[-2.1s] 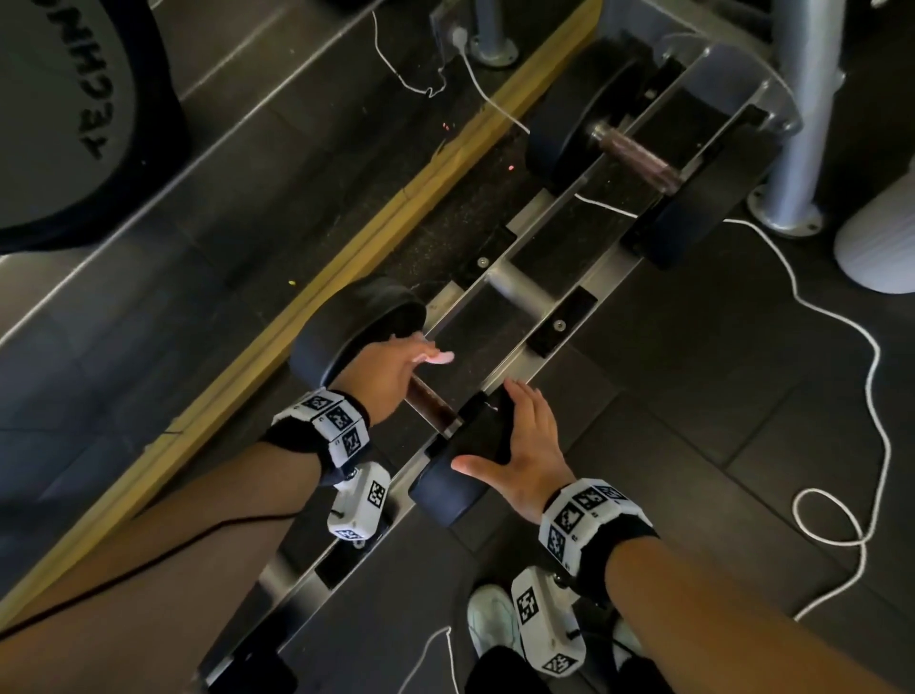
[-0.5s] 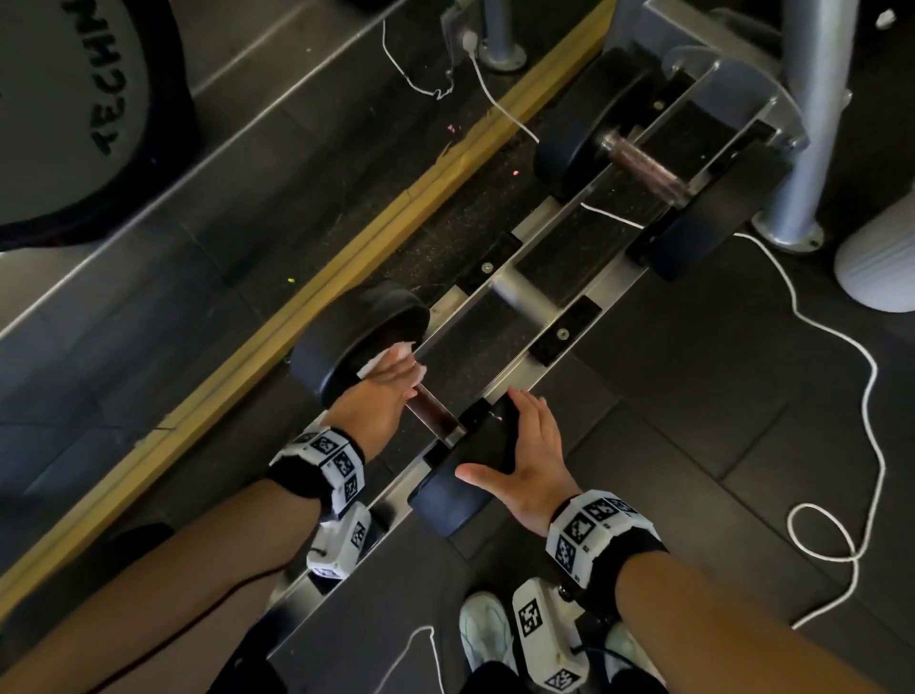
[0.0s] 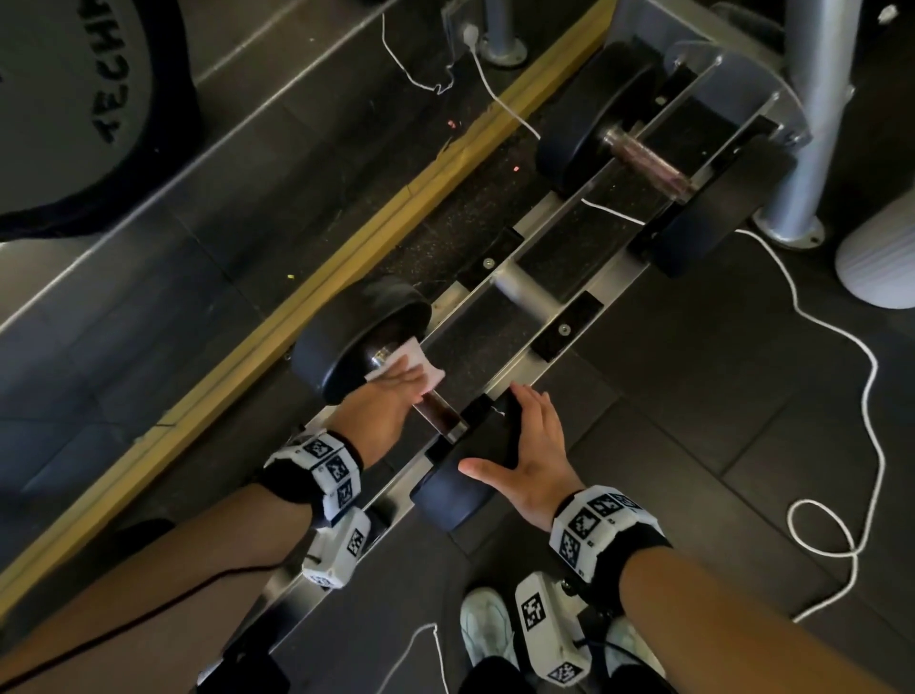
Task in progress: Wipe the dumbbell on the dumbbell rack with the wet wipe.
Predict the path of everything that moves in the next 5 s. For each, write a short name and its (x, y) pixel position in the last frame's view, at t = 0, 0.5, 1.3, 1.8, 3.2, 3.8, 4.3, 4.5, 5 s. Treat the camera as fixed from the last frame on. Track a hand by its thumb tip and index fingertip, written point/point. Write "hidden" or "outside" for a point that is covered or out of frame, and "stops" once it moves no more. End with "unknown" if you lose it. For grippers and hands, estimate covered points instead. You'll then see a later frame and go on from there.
pink wet wipe: (409, 363) (421, 378) (439, 414) (326, 377) (882, 0) (732, 99) (652, 134) (697, 158) (668, 143)
left hand: (404, 404)/(433, 362) (412, 417)/(440, 381) (434, 443)/(449, 446) (280, 331)/(333, 318) (717, 132)/(674, 138) (709, 187)/(652, 219) stops
right hand: (461, 466)/(513, 384) (461, 463)/(512, 383) (458, 465)/(513, 385) (478, 446)/(494, 358) outside (738, 85)/(709, 93) (664, 142)/(641, 154) (699, 165)/(683, 182) (676, 153)/(658, 171)

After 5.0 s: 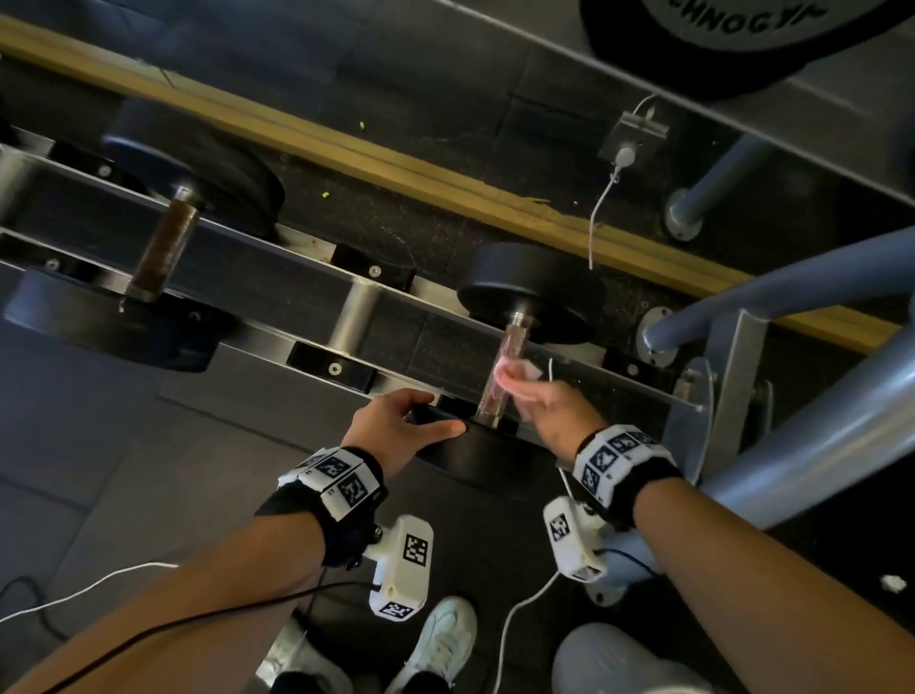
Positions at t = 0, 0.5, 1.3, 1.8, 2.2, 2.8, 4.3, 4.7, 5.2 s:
pink wet wipe: (516, 373) (520, 358) (503, 338) (479, 328) (483, 388) (498, 346) (479, 386) (476, 380) (506, 335)
left hand: (459, 424)/(434, 394) (458, 425)/(435, 396) (462, 423)/(425, 390) (463, 424)/(418, 390) stops
right hand: (503, 384)/(489, 378) (512, 374)/(492, 362) (529, 364)/(489, 341) (507, 330)/(474, 327) (516, 418)/(471, 420) (541, 380)/(480, 363) (498, 384)/(479, 400) (518, 390)/(461, 391) (526, 373)/(474, 359)

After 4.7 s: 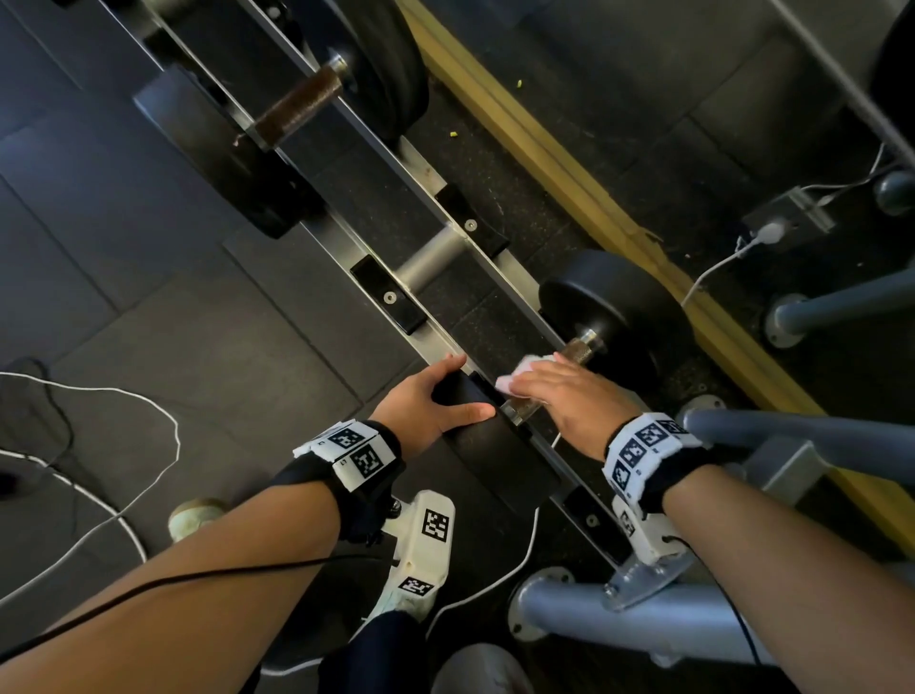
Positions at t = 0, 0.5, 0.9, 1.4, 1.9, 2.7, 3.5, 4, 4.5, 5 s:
pink wet wipe: (520, 375) (571, 346) (607, 421) (576, 394) (564, 420) (567, 394) (558, 431) (570, 435) (562, 429) (563, 420)
left hand: (491, 411)/(463, 353) (491, 409)/(464, 353) (528, 447)/(464, 351) (526, 448)/(474, 354) (524, 449)/(477, 359) stops
right hand: (556, 404)/(501, 378) (571, 393)/(528, 354) (630, 415)/(614, 395) (580, 389)/(588, 360) (571, 421)/(563, 385) (566, 394)/(562, 369) (553, 426)/(551, 402) (567, 423)/(554, 408) (564, 416)/(556, 401) (574, 418)/(566, 395)

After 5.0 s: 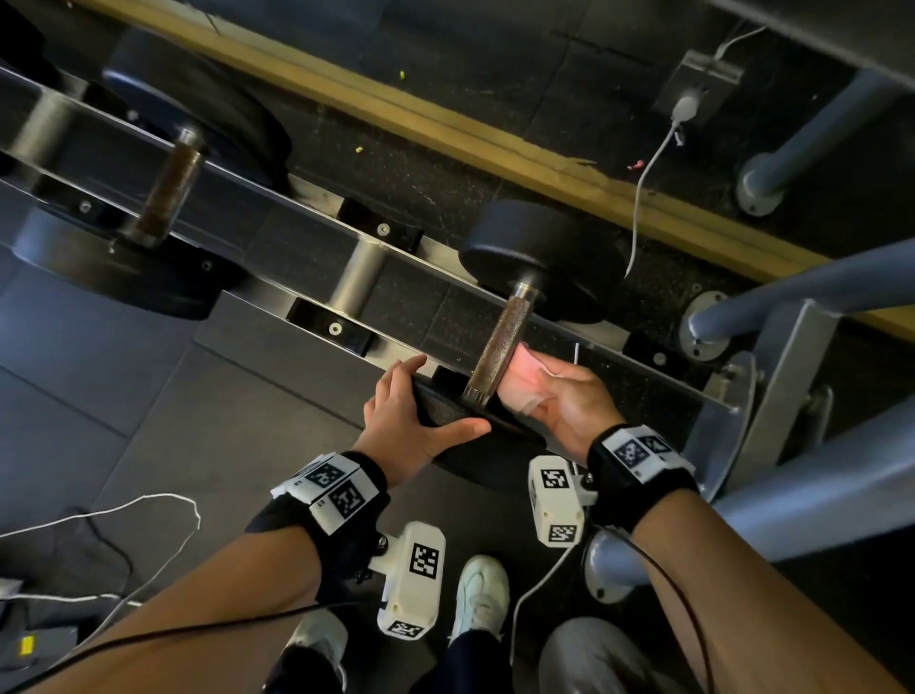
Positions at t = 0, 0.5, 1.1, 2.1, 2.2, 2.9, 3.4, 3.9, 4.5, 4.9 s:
pink wet wipe: (525, 381) (524, 371) (527, 361) (539, 362) (533, 340) hidden hidden hidden hidden hidden
left hand: (484, 424)/(423, 357) (483, 425)/(426, 360) (484, 425)/(428, 361) (432, 400)/(398, 345) (394, 349)/(384, 318) unknown
right hand: (535, 374)/(518, 355) (530, 367)/(514, 338) (532, 354)/(518, 328) (516, 349)/(495, 339) (517, 311)/(495, 292) unknown

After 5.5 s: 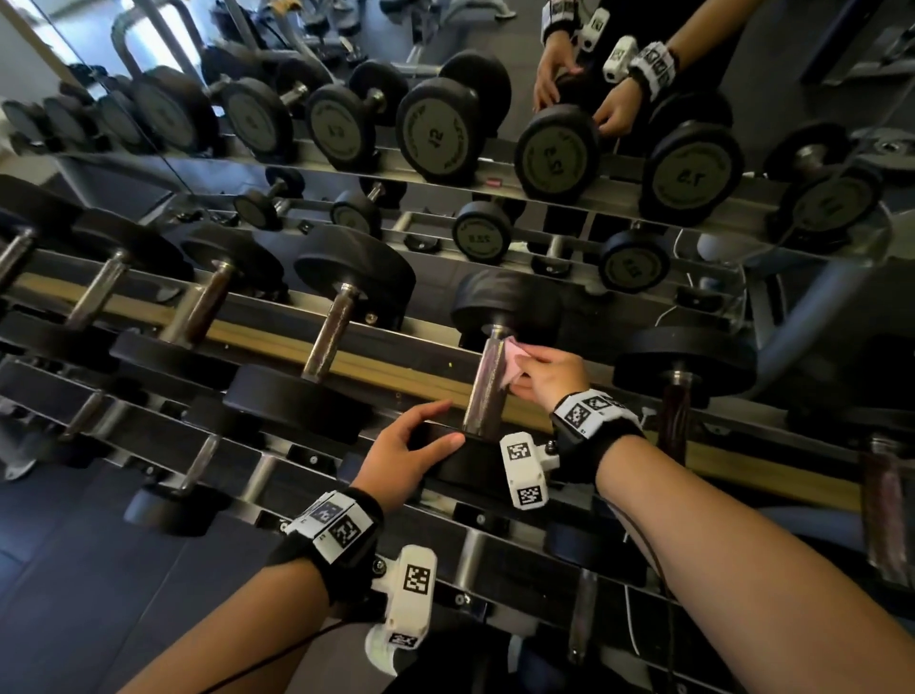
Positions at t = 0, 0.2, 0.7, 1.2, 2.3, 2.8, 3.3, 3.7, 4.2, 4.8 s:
pink wet wipe: (513, 362) (503, 366) (507, 362) (522, 365) (493, 387) (507, 414) (487, 346) (482, 352) (489, 348) (492, 345)
left hand: (461, 440)/(454, 402) (456, 440)/(458, 410) (451, 437)/(458, 412) (451, 437)/(458, 414) (450, 438)/(449, 405) (454, 440)/(431, 398) (452, 441)/(433, 399) stops
right hand: (512, 362)/(509, 350) (499, 378)/(494, 365) (500, 373)/(494, 359) (517, 354)/(513, 351) (492, 399)/(476, 387) (499, 399)/(501, 405) (482, 342)/(495, 340) (481, 359)/(479, 351) (483, 339)/(488, 352) (494, 346)/(492, 349)

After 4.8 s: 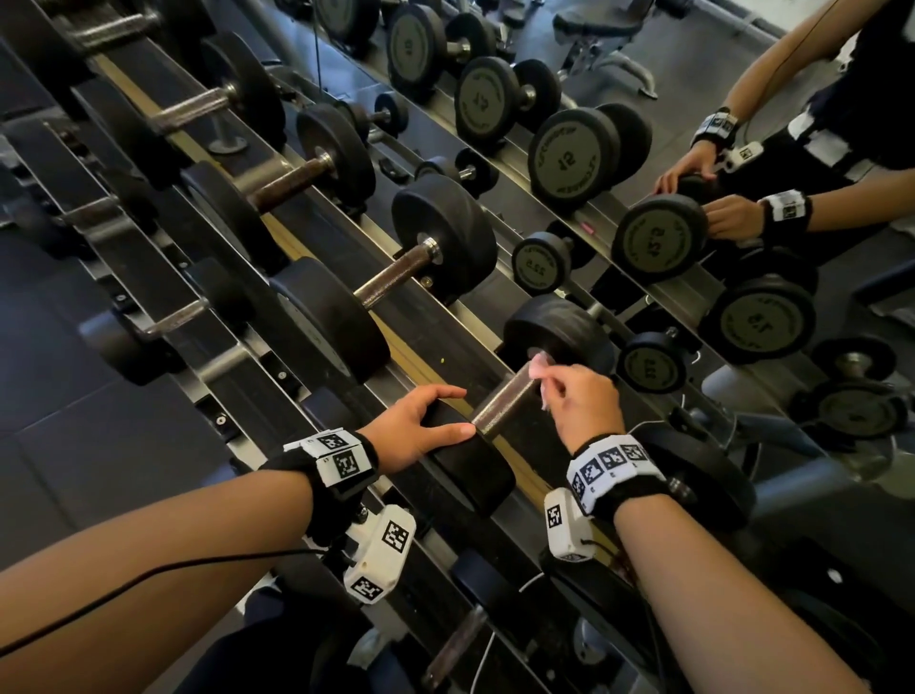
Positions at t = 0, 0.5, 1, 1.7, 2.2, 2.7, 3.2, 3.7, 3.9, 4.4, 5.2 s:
pink wet wipe: (539, 371) (538, 368) (516, 382) (499, 371) (497, 394) (496, 417) (511, 419) (495, 413) (506, 366) (516, 370) (484, 410)
left hand: (474, 433)/(469, 394) (473, 432)/(465, 388) (468, 430)/(439, 370) (472, 436)/(430, 375) (470, 434)/(433, 372) (469, 432)/(436, 372) (468, 433)/(439, 374) (468, 433)/(442, 375) (469, 435)/(443, 376) (470, 433)/(449, 383) (470, 433)/(442, 376)
right hand: (541, 372)/(535, 374) (540, 366)/(534, 375) (505, 379)/(506, 388) (513, 371)/(486, 367) (514, 391)/(491, 394) (505, 423)/(485, 422) (529, 412)/(501, 413) (515, 423)/(480, 422) (517, 378)/(491, 373) (516, 394)/(493, 383) (496, 403)/(478, 410)

